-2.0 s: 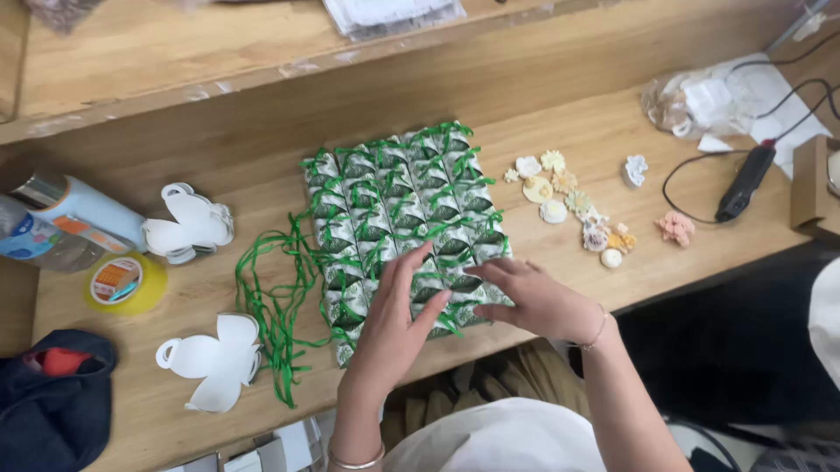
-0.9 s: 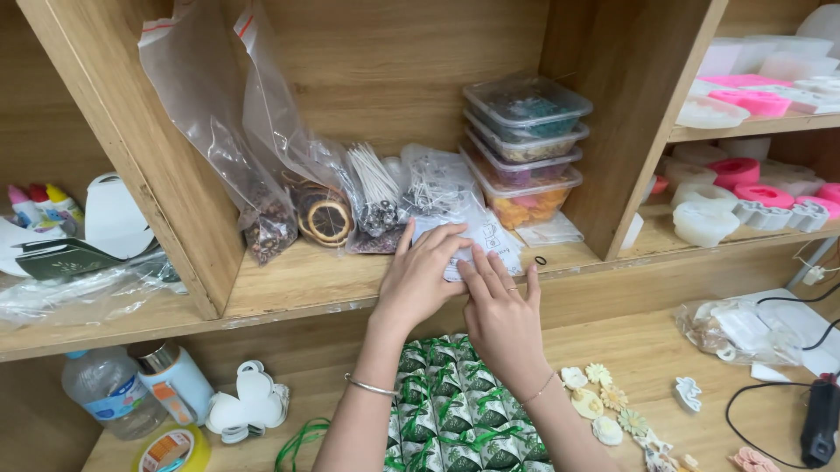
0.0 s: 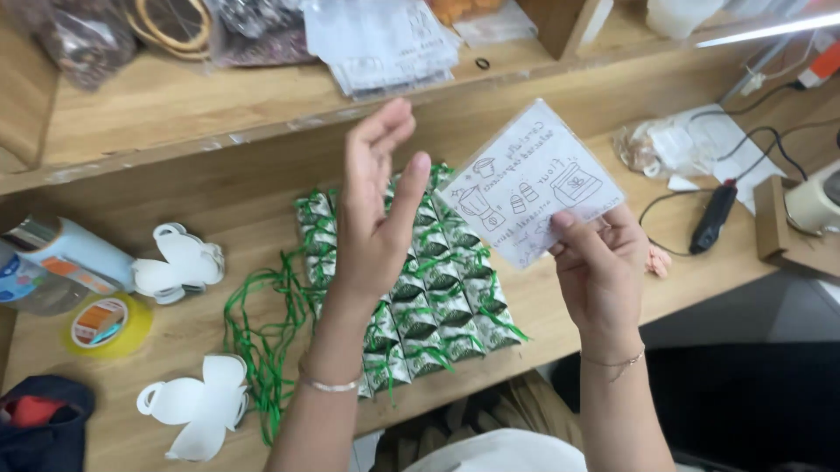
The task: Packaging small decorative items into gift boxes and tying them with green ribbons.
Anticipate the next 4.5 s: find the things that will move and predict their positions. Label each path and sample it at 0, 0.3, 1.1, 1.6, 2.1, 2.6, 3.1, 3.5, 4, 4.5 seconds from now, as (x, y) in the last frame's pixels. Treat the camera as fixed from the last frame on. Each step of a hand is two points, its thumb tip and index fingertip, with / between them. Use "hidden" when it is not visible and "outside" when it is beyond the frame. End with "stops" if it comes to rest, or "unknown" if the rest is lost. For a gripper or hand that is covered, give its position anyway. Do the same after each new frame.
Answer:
small printed translucent bag: (532, 184) (513, 260) (483, 379) (493, 363) (495, 332) (511, 331) (491, 355) (449, 351) stops
round white flower ornament: (568, 260) (568, 260) (568, 260) (568, 260) (568, 260) (568, 260) (568, 260) (568, 260) (561, 175) (584, 177)
left hand: (425, 162)/(407, 113) (505, 286)/(495, 251) (479, 379)/(475, 360) (470, 341)/(463, 340) (487, 342)/(482, 343) (552, 397)/(527, 351) (499, 385)/(480, 324) (465, 378)/(432, 324) (460, 371)/(430, 321) (465, 368)/(437, 320)
right hand: (562, 216)/(569, 190) (541, 294)/(535, 258) (503, 337)/(496, 333) (501, 337)/(510, 337) (510, 340)/(509, 331) (507, 345)/(504, 338) (507, 343)/(497, 344) (541, 222)/(549, 227) (524, 228)/(552, 223) (542, 238)/(544, 227)

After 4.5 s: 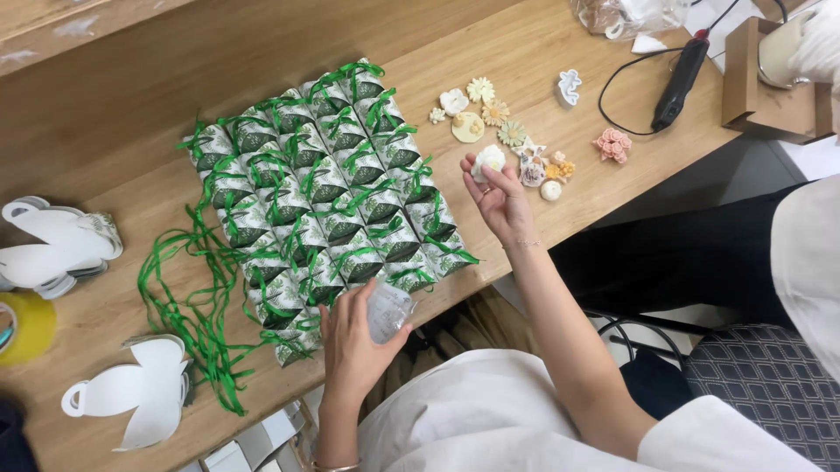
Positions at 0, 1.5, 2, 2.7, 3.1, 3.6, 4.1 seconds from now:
small printed translucent bag: (387, 311) (385, 333) (373, 307) (395, 314) (385, 313) (383, 303) (387, 311)
round white flower ornament: (488, 163) (433, 229) (402, 267) (395, 296) (395, 292) (386, 290) (369, 313)
left hand: (407, 328)/(371, 281) (405, 350)/(364, 300) (404, 326)/(322, 269) (411, 346)/(362, 272) (337, 299)/(285, 286) (380, 308)/(366, 287) (391, 307)/(374, 284)
right hand: (486, 169)/(488, 154) (466, 215)/(405, 229) (423, 281)/(405, 240) (406, 304)/(402, 280) (409, 290)/(403, 272) (402, 288)/(399, 274) (425, 297)/(379, 292)

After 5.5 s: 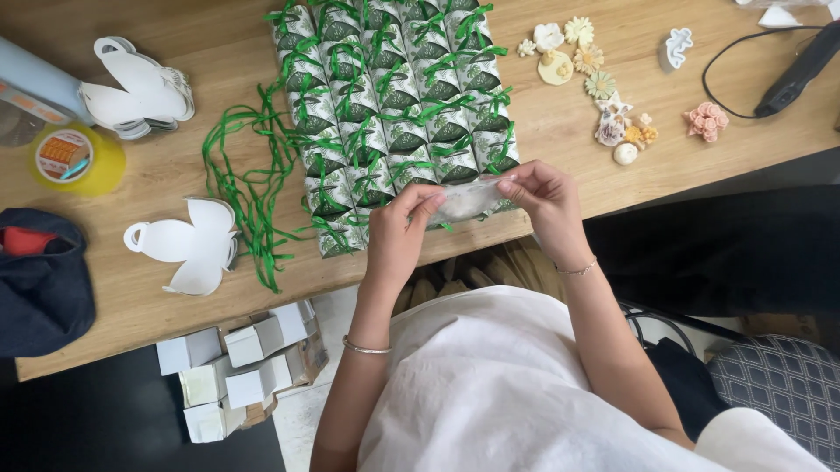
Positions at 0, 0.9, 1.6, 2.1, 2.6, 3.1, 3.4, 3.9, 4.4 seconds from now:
small printed translucent bag: (469, 202) (470, 215) (476, 221) (460, 222) (416, 260) (425, 239) (436, 225) (438, 219) (481, 182)
round white flower ornament: (462, 207) (467, 221) (470, 226) (453, 231) (437, 235) (421, 240) (433, 224) (436, 220) (480, 184)
petal-flap gift box, white inside and green outside: (194, 243) (194, 243) (194, 243) (194, 243) (194, 243) (194, 243) (206, 264) (205, 259) (298, 203)
left hand: (440, 198)/(439, 193) (470, 233)/(463, 193) (477, 250)/(458, 200) (445, 246)/(436, 223) (409, 275)/(394, 250) (272, 286)/(214, 269) (239, 283)/(228, 269) (204, 292)/(194, 284) (307, 263)/(312, 242)
right hand: (502, 185)/(502, 183) (501, 182)/(504, 170) (502, 183)/(507, 169) (489, 189)/(492, 185) (415, 284)/(398, 246) (437, 239)/(427, 223) (448, 217)/(439, 212) (450, 211)/(442, 208) (499, 179)/(485, 176)

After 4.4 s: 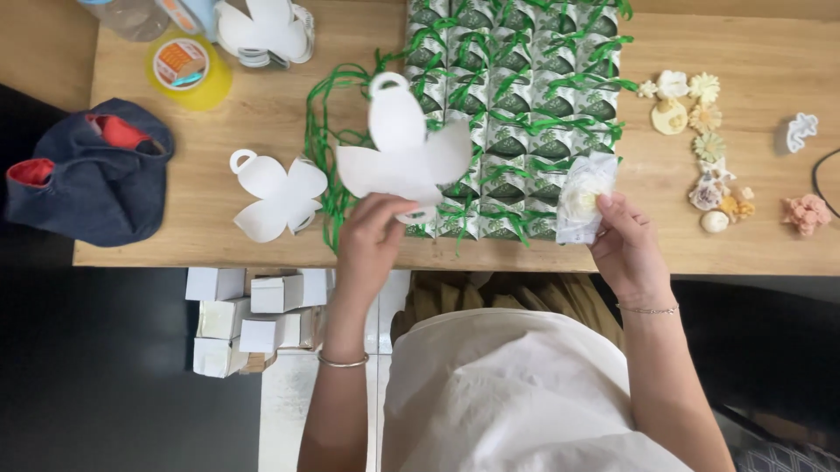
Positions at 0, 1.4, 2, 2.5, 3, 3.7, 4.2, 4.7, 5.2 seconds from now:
small printed translucent bag: (585, 198) (497, 207) hidden hidden hidden hidden hidden hidden hidden
round white flower ornament: (584, 199) (495, 204) hidden hidden hidden hidden hidden hidden hidden
petal-flap gift box, white inside and green outside: (402, 164) (494, 199) (500, 206) (499, 209) (495, 211) (497, 211) stops
left hand: (398, 222)/(413, 204) (486, 239)/(490, 228) (501, 216)/(496, 205) (501, 210)/(490, 193) (482, 216)/(473, 176) (488, 213)/(493, 188) (498, 218)/(495, 198) (491, 205)/(489, 200) (491, 204)/(490, 199)
right hand: (607, 200)/(592, 193) (511, 180)/(530, 157) (514, 185)/(513, 172) (510, 201)/(513, 191) (507, 201)/(512, 193) (509, 199)/(514, 185) (509, 204)/(511, 186) (507, 220)/(501, 200) (511, 204)/(508, 190)

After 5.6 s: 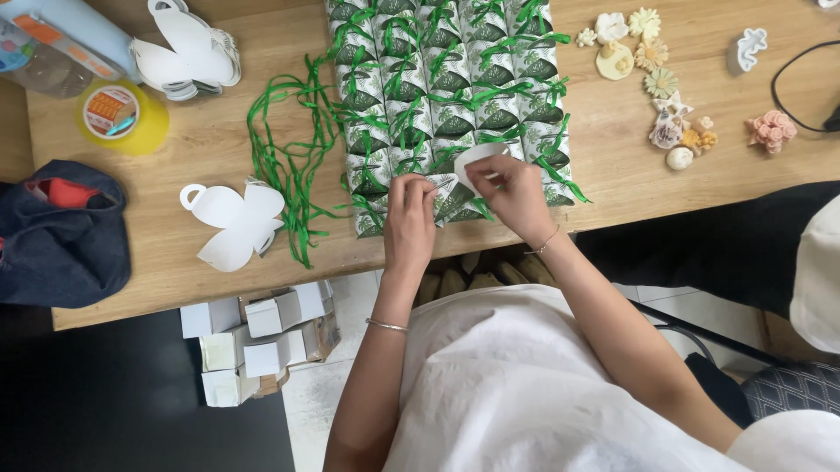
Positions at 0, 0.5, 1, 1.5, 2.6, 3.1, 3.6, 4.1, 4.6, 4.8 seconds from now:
petal-flap gift box, white inside and green outside: (454, 197) (454, 196) (451, 204) (449, 206) (450, 205) (442, 211) (366, 261) (306, 280) (301, 265) (300, 265)
left hand: (433, 192)/(427, 190) (431, 190)/(430, 183) (434, 194)/(436, 184) (438, 194)/(429, 190) (436, 204)/(427, 206) (433, 213)/(424, 215) (378, 265)/(352, 232) (318, 278)/(294, 282) (312, 272)/(301, 278) (313, 273)/(299, 278)
right hand: (474, 180)/(470, 172) (480, 166)/(476, 139) (451, 194)/(444, 176) (462, 193)/(451, 184) (464, 198)/(462, 195) (463, 206)/(462, 205) (394, 250)/(383, 246) (307, 230)/(308, 219) (310, 227)/(320, 223) (293, 234)/(307, 226)

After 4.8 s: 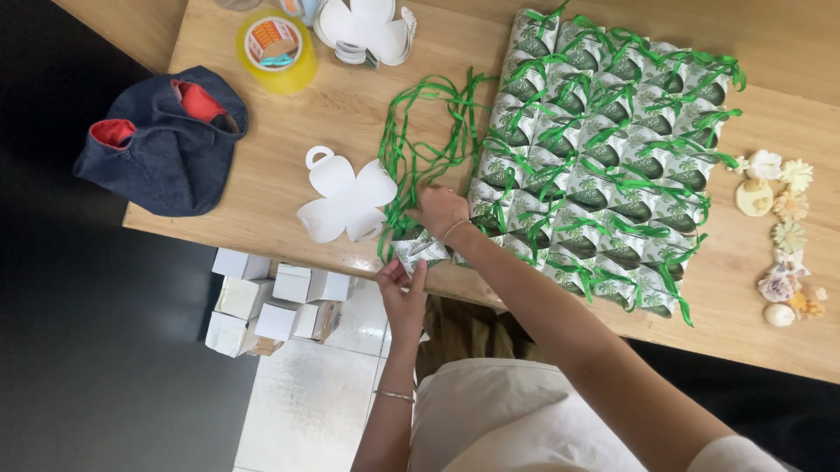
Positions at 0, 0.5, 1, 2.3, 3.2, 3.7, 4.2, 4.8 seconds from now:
petal-flap gift box, white inside and green outside: (420, 252) (445, 232) (445, 232) (459, 239) (461, 235) (461, 232) (461, 237) (469, 241)
green ribbon: (423, 184) (471, 157) (601, 181) (473, 239) (475, 234) (470, 233) (464, 233) (462, 231)
left hand: (423, 262)/(401, 259) (441, 273)/(412, 246) (461, 248)/(447, 222) (455, 229)/(452, 244) (457, 229)/(457, 228) (453, 225)/(454, 226) (450, 229)/(450, 230) (391, 209)/(395, 207)
right hand: (410, 214)/(424, 212) (512, 117)/(507, 119) (623, 170)/(617, 162) (473, 242)/(459, 237) (476, 239)/(464, 230) (493, 244)/(462, 233) (485, 241)/(461, 238) (517, 239)/(509, 229)

